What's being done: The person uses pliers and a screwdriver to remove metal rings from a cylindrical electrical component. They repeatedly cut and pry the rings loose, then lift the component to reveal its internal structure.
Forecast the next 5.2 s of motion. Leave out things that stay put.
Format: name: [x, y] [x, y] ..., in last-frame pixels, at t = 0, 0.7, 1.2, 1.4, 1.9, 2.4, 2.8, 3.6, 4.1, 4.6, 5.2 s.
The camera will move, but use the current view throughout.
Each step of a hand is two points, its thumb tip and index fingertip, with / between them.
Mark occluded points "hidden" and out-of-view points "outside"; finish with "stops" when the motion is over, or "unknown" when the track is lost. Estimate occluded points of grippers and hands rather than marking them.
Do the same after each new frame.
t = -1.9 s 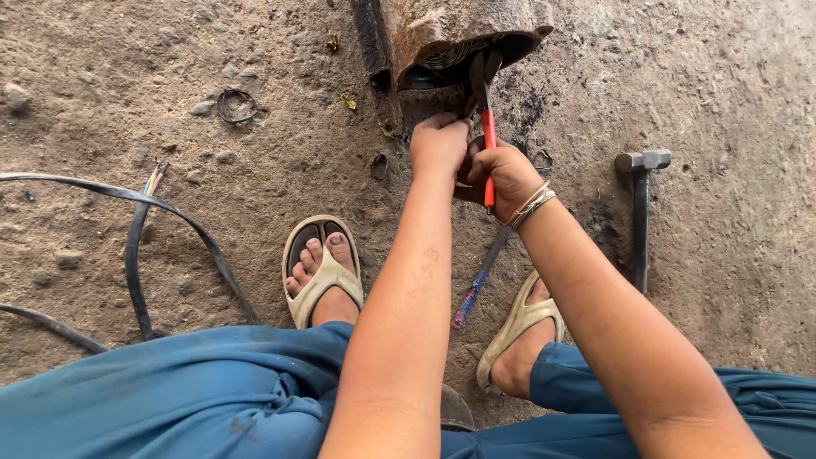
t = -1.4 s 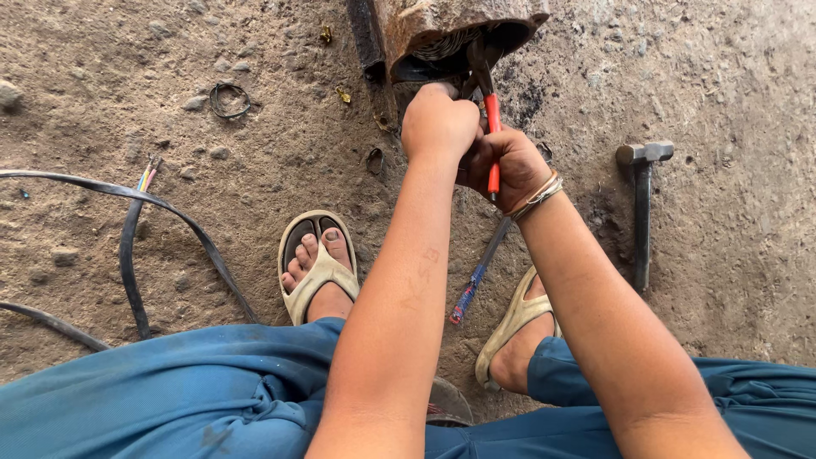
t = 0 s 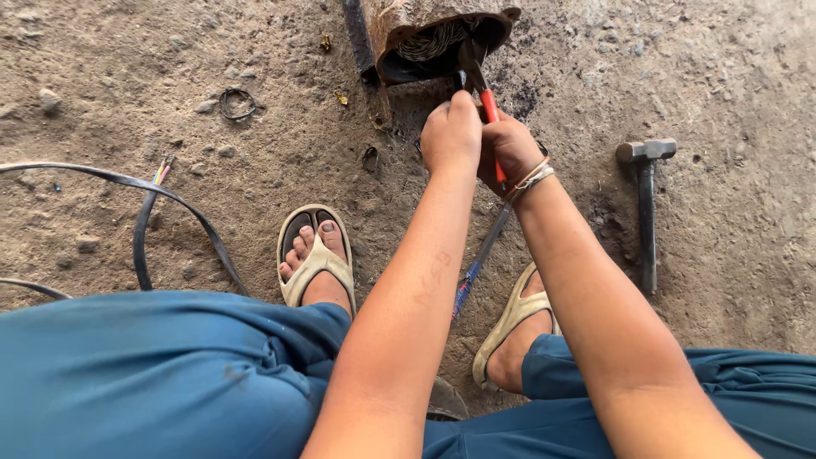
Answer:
orange-handled cutting pliers: [485, 99] [503, 168] [493, 148] [484, 146] [449, 122] [467, 108] [473, 109] stops
left hand: [459, 96]/[470, 109] [444, 96]/[446, 109] [484, 96]/[488, 88] [477, 96]/[480, 88] [439, 72]/[449, 116] [472, 82]/[475, 101] [477, 81]/[480, 100] [477, 89]/[487, 102] [475, 82]/[486, 93] [491, 88]/[491, 99] [490, 81]/[490, 89]
right hand: [472, 130]/[466, 108] [501, 210]/[495, 191] [494, 200]/[489, 182] [484, 186]/[479, 179] [450, 170]/[446, 147] [456, 150]/[451, 128] [457, 145]/[450, 127] [465, 149]/[459, 137] [467, 146]/[461, 136] [466, 149]/[465, 154] [463, 152]/[456, 155]

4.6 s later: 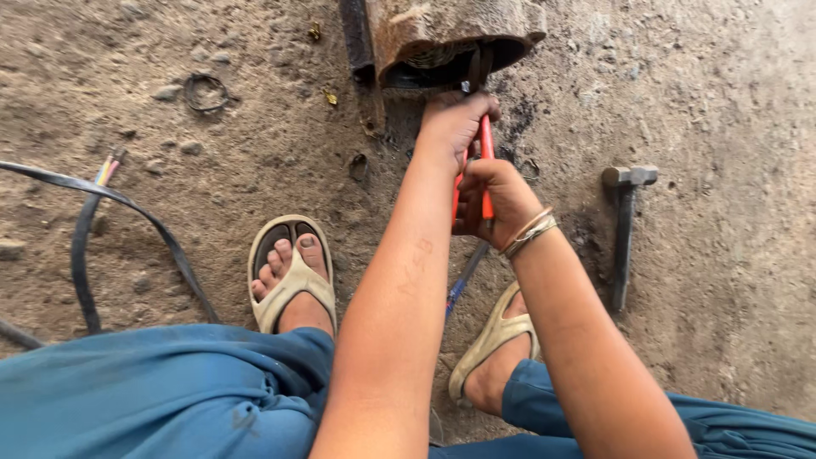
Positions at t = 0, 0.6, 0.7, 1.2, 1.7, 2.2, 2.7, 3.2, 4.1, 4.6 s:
orange-handled cutting pliers: [482, 128] [476, 123] [474, 125] [510, 205] [723, 402] [657, 285] [498, 317] [477, 263] stops
green-handled screwdriver: [549, 244] [549, 244] [549, 244] [549, 244] [549, 244] [549, 244] [549, 244] [524, 228] [536, 184] [528, 87]
left hand: [495, 99]/[493, 111] [492, 89]/[490, 97] [490, 88]/[490, 97] [474, 112]/[471, 123] [498, 23]/[470, 28] [478, 27]/[469, 35] [461, 78]/[460, 88] [395, 93]/[404, 108] [391, 104]/[398, 112] [483, 91]/[491, 96]
right hand: [466, 171]/[465, 177] [459, 170]/[450, 170] [462, 172]/[454, 175] [491, 235]/[481, 230] [647, 424]/[607, 333] [614, 364]/[569, 296] [524, 299]/[529, 296] [531, 246]/[547, 238] [539, 205]/[558, 189] [544, 113]/[548, 79]

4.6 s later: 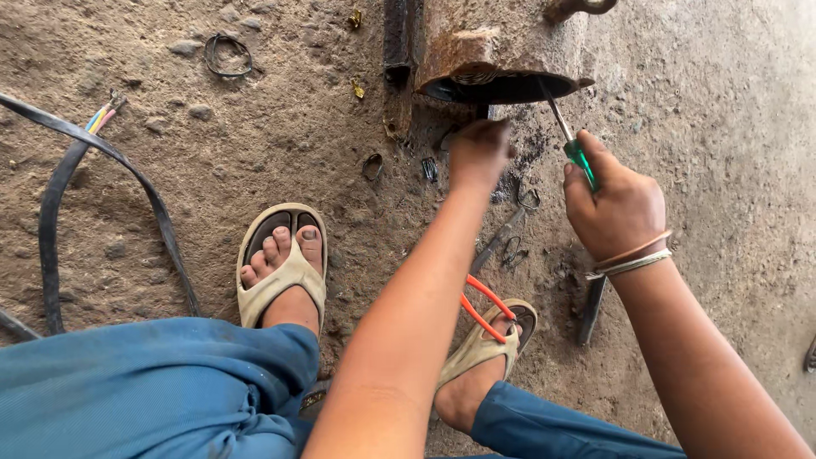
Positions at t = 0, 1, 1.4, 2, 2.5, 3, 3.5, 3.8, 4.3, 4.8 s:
green-handled screwdriver: [570, 143] [554, 123] [551, 115] [539, 115] [551, 107] [551, 110] [551, 97] [550, 84] [539, 102] [532, 115]
left hand: [506, 125]/[512, 132] [549, 107]/[557, 110] [543, 99]/[550, 100] [534, 97]/[540, 102] [513, 123]/[523, 137] [466, 137]/[477, 136] [488, 155]/[497, 162] [470, 215]/[448, 240] [436, 108]/[413, 108] [514, 76]/outside
right hand: [572, 168]/[581, 136] [557, 137]/[558, 119] [564, 128]/[565, 113] [555, 129]/[554, 114] [572, 117]/[576, 113] [563, 118]/[577, 118] [563, 107]/[568, 103] [560, 95]/[573, 90] [564, 111]/[565, 123] [552, 124]/[553, 136]

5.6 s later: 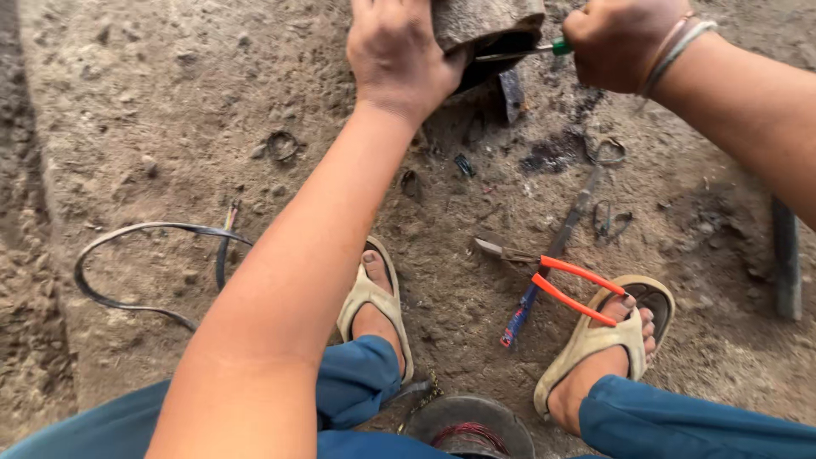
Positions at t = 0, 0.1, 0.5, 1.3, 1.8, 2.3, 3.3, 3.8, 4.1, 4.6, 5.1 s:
orange-handled cutting pliers: [548, 272] [548, 272] [548, 272] [548, 272] [548, 272] [546, 276] [508, 154] [488, 136] [486, 135] [487, 133] [497, 128]
green-handled screwdriver: [552, 47] [549, 52] [560, 51] [576, 39] [650, 160] [642, 231] stops
left hand: [487, 39]/outside [479, 44]/outside [482, 52]/outside [492, 52]/outside [493, 46]/outside [493, 29]/outside [489, 146]/[489, 163] [471, 158]/[474, 160] [467, 155]/[472, 164] [467, 152]/[472, 159] [476, 147]/[482, 153]
right hand: [585, 38]/[602, 46] [584, 36]/[602, 47] [588, 36]/[603, 42] [604, 34]/[628, 29] [665, 173]/[673, 161] [569, 324]/[573, 286] [502, 206]/[503, 196] [482, 185]/[476, 171] [485, 187]/[476, 172] [486, 186]/[480, 172] [496, 171]/[494, 163]

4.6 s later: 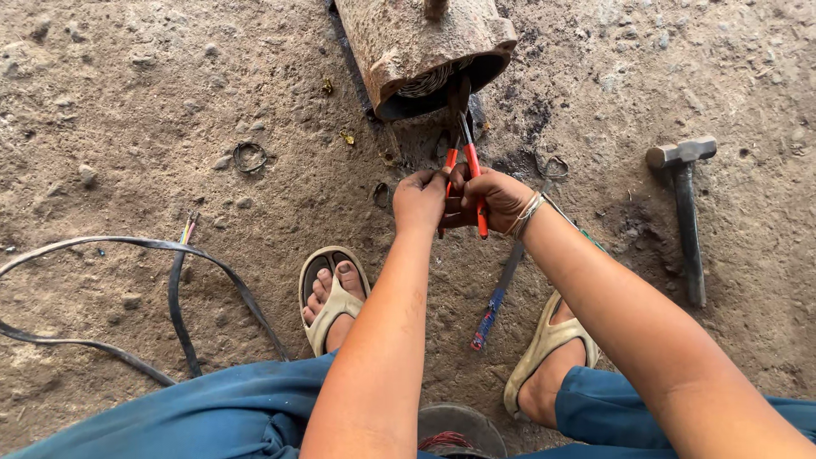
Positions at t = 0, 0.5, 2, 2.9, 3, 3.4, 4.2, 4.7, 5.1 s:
orange-handled cutting pliers: [463, 153] [466, 151] [640, 326] [586, 275] [581, 279] [546, 292] [483, 231] stops
cylindrical metal motor housing: [427, 45] [427, 45] [427, 45] [427, 45] [427, 45] [427, 45] [427, 45] outside outside
left hand: [443, 170]/[444, 177] [449, 167]/[452, 173] [471, 71]/[455, 75] [456, 59]/[448, 69] [456, 89]/[445, 102] [429, 196]/[435, 191] [432, 97]/[382, 73] [401, 67]/[368, 32] [401, 66]/[391, 47]
right hand: [466, 197]/[460, 186] [465, 188]/[462, 181] [648, 386]/[609, 357] [607, 356]/[540, 289] [604, 357]/[538, 289] [560, 337]/[535, 299] [532, 99]/[565, 54] [513, 29]/[524, 15] [516, 40]/[527, 36]

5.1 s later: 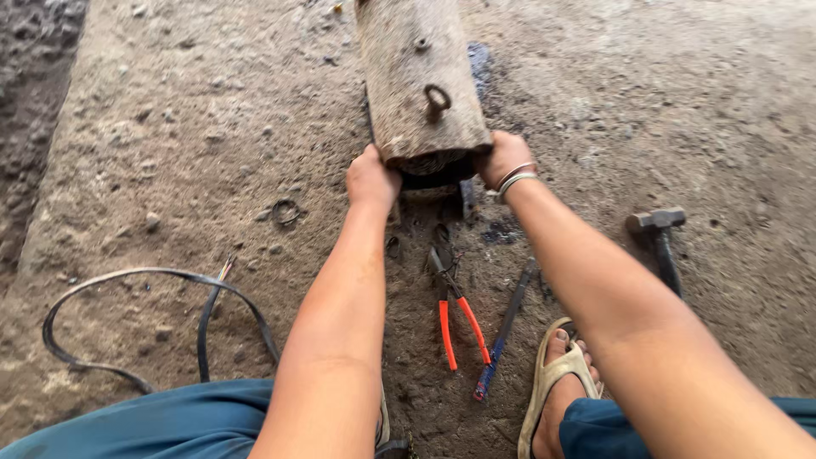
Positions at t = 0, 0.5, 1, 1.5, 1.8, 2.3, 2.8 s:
cylindrical metal motor housing: [421, 79] [470, 132] [514, 162] [501, 127] [502, 99] [489, 50] [545, 46]
left hand: [388, 169]/[381, 157] [408, 216]/[399, 207] [431, 264]/[414, 240] [420, 234]/[395, 193] [400, 169]/[378, 138] [376, 57]/[364, 41] [401, 106]/[385, 111]
right hand: [475, 153]/[484, 150] [487, 198]/[495, 194] [514, 248]/[522, 228] [498, 208]/[517, 175] [491, 143]/[498, 120] [504, 53]/[494, 26] [505, 109]/[502, 82]

